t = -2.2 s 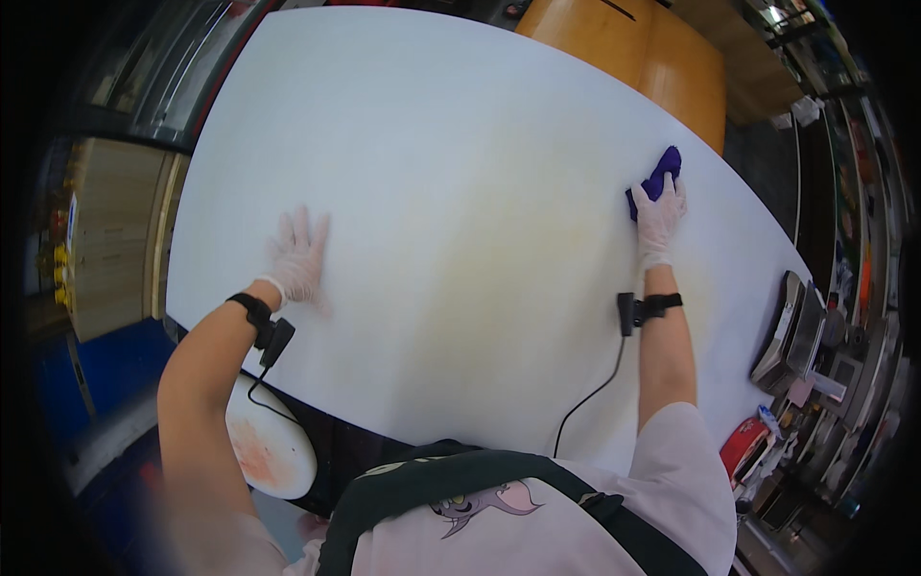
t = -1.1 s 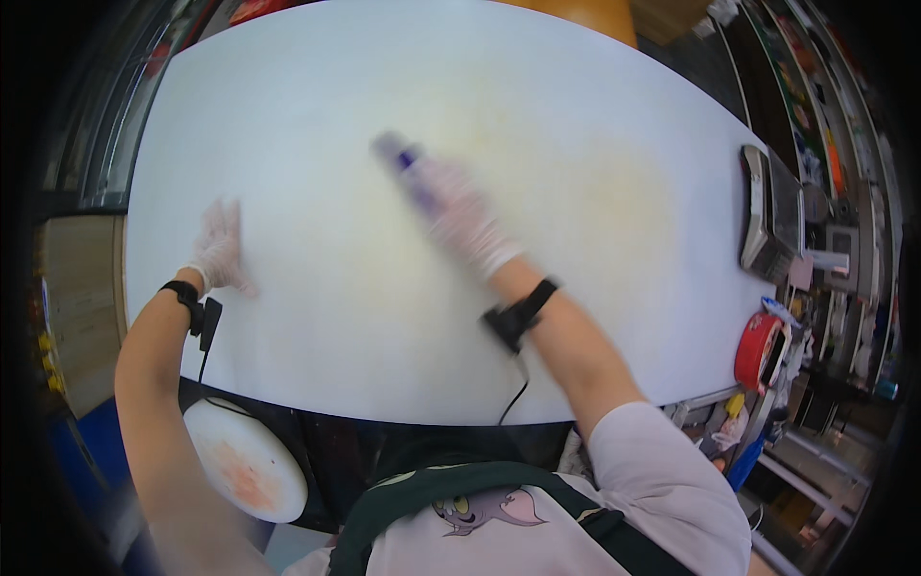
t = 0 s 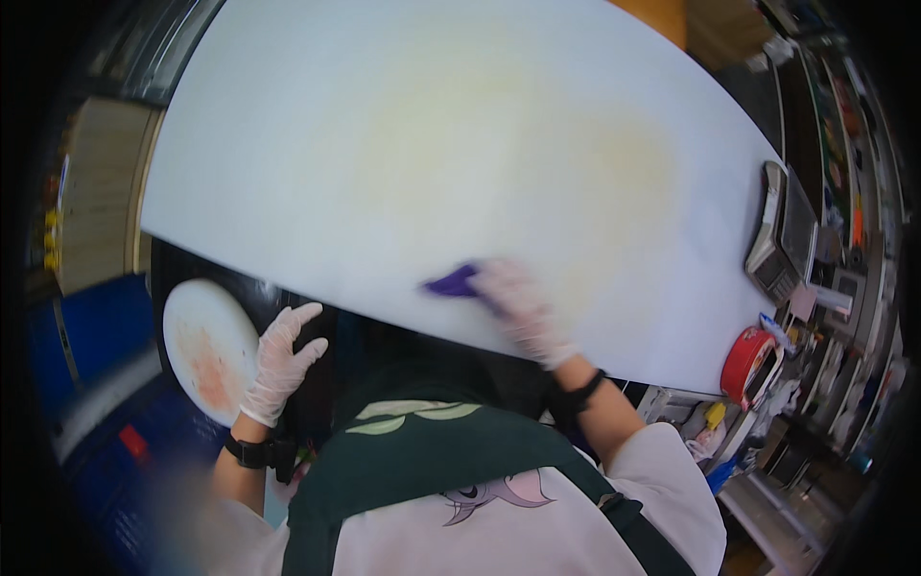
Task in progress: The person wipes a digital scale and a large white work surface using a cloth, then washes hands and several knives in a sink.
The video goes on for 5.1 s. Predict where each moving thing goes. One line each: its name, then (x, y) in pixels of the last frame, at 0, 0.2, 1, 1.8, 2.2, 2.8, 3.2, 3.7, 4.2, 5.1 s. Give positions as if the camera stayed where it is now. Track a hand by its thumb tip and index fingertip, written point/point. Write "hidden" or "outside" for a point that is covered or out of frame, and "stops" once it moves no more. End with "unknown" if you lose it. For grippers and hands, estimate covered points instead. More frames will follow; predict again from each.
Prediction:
purple cloth: (463, 284) (661, 252) (543, 306) (206, 242) (327, 251) (586, 334) (513, 268) (361, 199) (412, 162) (391, 305)
left hand: (323, 346)/(317, 309) (321, 361)/(313, 328) (316, 399)/(308, 370) (320, 449)/(310, 431) (350, 451)/(335, 431) (396, 458)/(381, 436) (363, 439)/(352, 416) (275, 278)/(258, 255) (273, 261)/(256, 222) (265, 263)/(250, 228)
right hand: (495, 301)/(479, 279) (652, 264)/(671, 248) (529, 341)/(531, 299) (206, 228)/(201, 227) (348, 276)/(347, 265) (595, 361)/(595, 358) (496, 284)/(486, 257) (438, 208)/(418, 189) (378, 209)/(377, 198) (435, 306)/(419, 280)

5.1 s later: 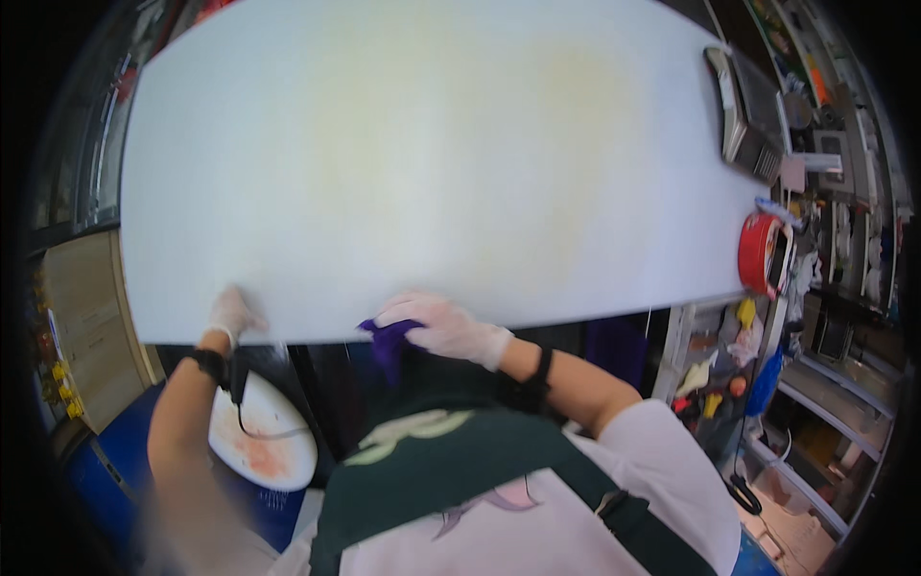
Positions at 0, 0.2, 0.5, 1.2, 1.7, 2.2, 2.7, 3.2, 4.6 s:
purple cloth: (390, 340) (553, 191) (605, 96) (510, 41) (241, 88) (361, 25) (230, 336) (382, 175) (717, 222)
left hand: (270, 343)/(245, 315) (278, 343)/(251, 313) (288, 343)/(256, 317) (296, 352)/(271, 328) (289, 348)/(271, 333) (294, 335)/(281, 324) (282, 327)/(270, 313) (292, 325)/(274, 307) (465, 373)/(456, 351)
right hand: (431, 326)/(407, 308) (595, 212)/(594, 186) (568, 91)/(571, 79) (567, 44)/(564, 36) (246, 119)/(231, 122) (368, 19)/(365, 14) (239, 304)/(231, 320) (384, 217)/(366, 210) (724, 243)/(723, 239)

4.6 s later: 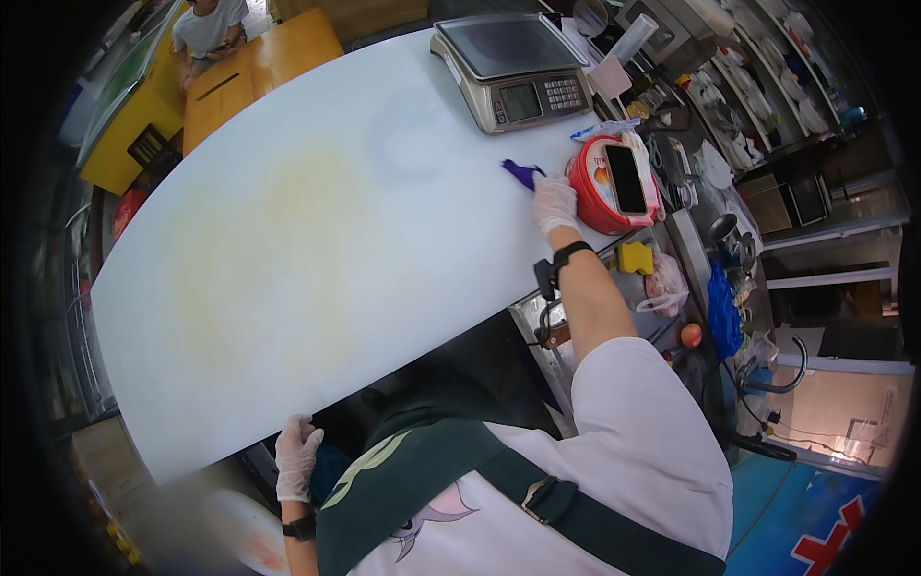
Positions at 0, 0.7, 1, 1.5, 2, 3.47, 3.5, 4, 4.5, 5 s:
purple cloth: (527, 176) (531, 220) (395, 319) (429, 242) (433, 234) (500, 95) (483, 100) (494, 94) (569, 84) (579, 98)
left hand: (318, 439)/(306, 424) (309, 433)/(298, 425) (316, 398)/(306, 384) (315, 452)/(301, 440) (319, 454)/(306, 442) (344, 276)/(324, 258) (344, 277)/(324, 260) (340, 284)/(324, 269) (336, 287)/(316, 272) (346, 286)/(324, 266)
right hand: (547, 191)/(547, 187) (494, 251)/(495, 253) (399, 322)/(395, 310) (434, 274)/(439, 232) (430, 280)/(429, 242) (479, 102)/(496, 87) (471, 107)/(484, 89) (478, 109)/(489, 96) (565, 89)/(571, 88) (570, 103)/(576, 101)

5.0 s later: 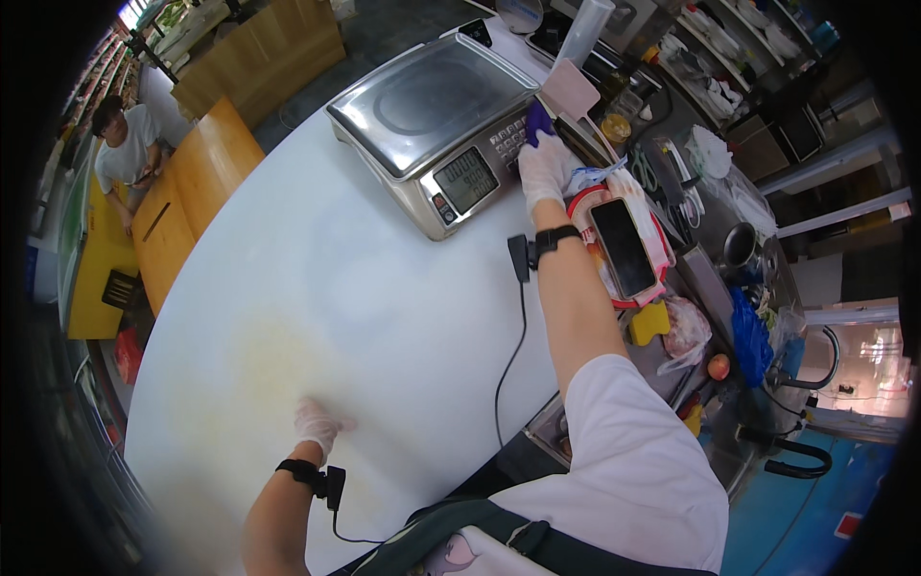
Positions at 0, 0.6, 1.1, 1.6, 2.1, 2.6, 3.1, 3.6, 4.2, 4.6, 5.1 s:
purple cloth: (538, 124) (466, 152) (470, 178) (426, 178) (392, 192) (377, 180) (364, 170) (433, 234) (519, 181) (442, 229) (442, 221)
right hand: (530, 136)/(535, 127) (463, 183)/(474, 156) (453, 218)/(471, 190) (424, 205)/(430, 173) (407, 220)/(393, 198) (349, 168)/(356, 149) (369, 195)/(372, 186) (451, 252)/(444, 237) (512, 196)/(516, 187) (446, 249)/(440, 234) (453, 233)/(451, 220)

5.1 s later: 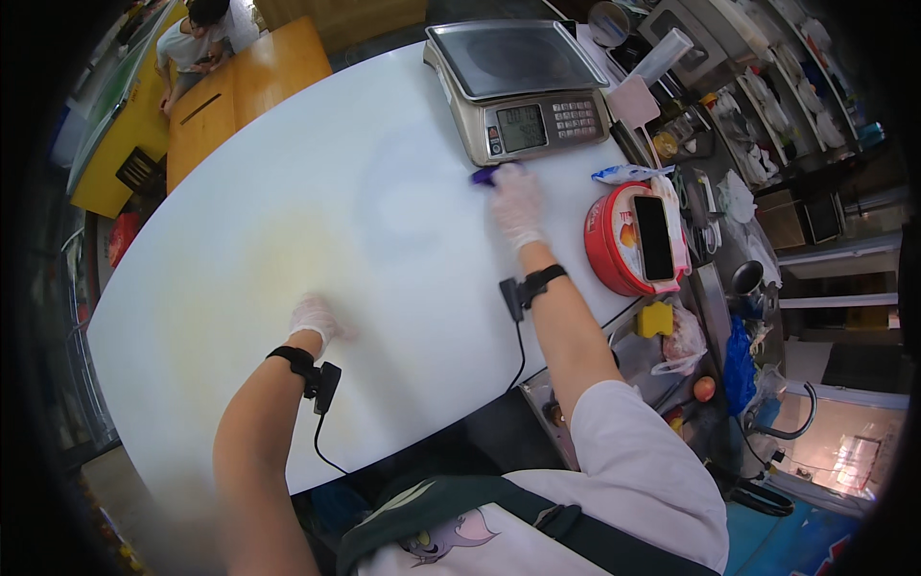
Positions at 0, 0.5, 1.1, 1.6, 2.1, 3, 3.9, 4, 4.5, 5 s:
purple cloth: (489, 176) (421, 438) (381, 401) (358, 389) (403, 443) (471, 349) (478, 314) (533, 249) (432, 458) (422, 366)
left hand: (351, 336)/(327, 310) (351, 340)/(323, 320) (342, 333)/(318, 321) (272, 456)/(263, 450) (327, 525)/(320, 516) (318, 523)/(309, 512) (328, 526)/(319, 519) (324, 523)/(315, 516) (320, 522)/(313, 512) (328, 528)/(321, 519)
right hand: (496, 189)/(497, 178) (434, 434)/(423, 433) (406, 396)/(397, 403) (396, 371)/(380, 362) (428, 432)/(423, 440) (501, 303)/(486, 291) (517, 263)/(504, 246) (549, 237)/(542, 222) (459, 422)/(444, 430) (453, 374)/(439, 377)

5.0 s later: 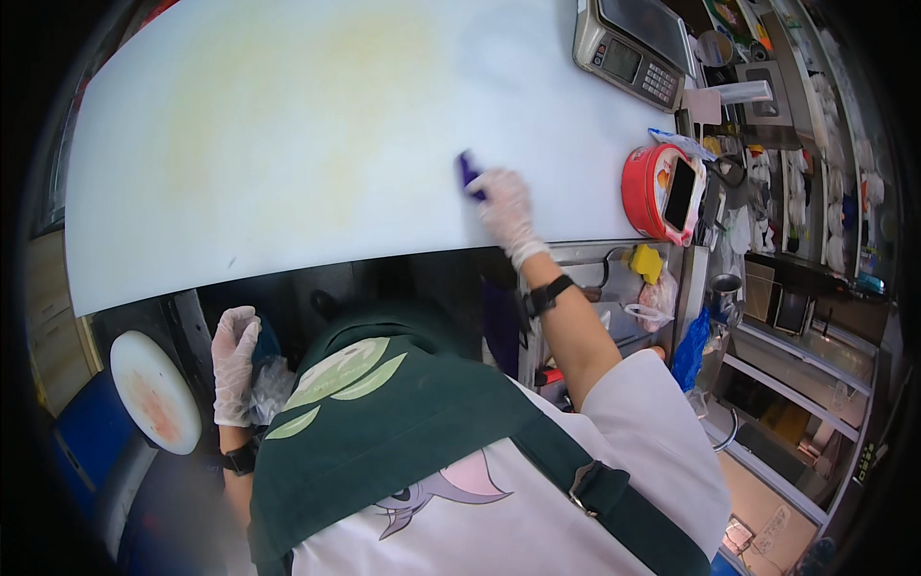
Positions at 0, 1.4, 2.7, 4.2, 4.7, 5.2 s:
purple cloth: (472, 176) (592, 184) (608, 213) stops
cleaver with wooden handle: (593, 274) (593, 274) hidden (607, 288) (615, 290) (635, 343)
yellow sponge: (614, 373) (614, 373) (614, 373) (614, 373) (610, 373) (609, 337)
left hand: (257, 327)/(254, 313) (261, 318)/(259, 303) (255, 333)/(253, 324) (552, 285)/(562, 266) (555, 288)/(555, 268) (569, 357)/(573, 335)
right hand: (472, 216)/(460, 210) (596, 171)/(587, 160) (479, 260)/(487, 257) (590, 411)/(607, 404) (604, 376)/(610, 372) (587, 356)/(604, 346)

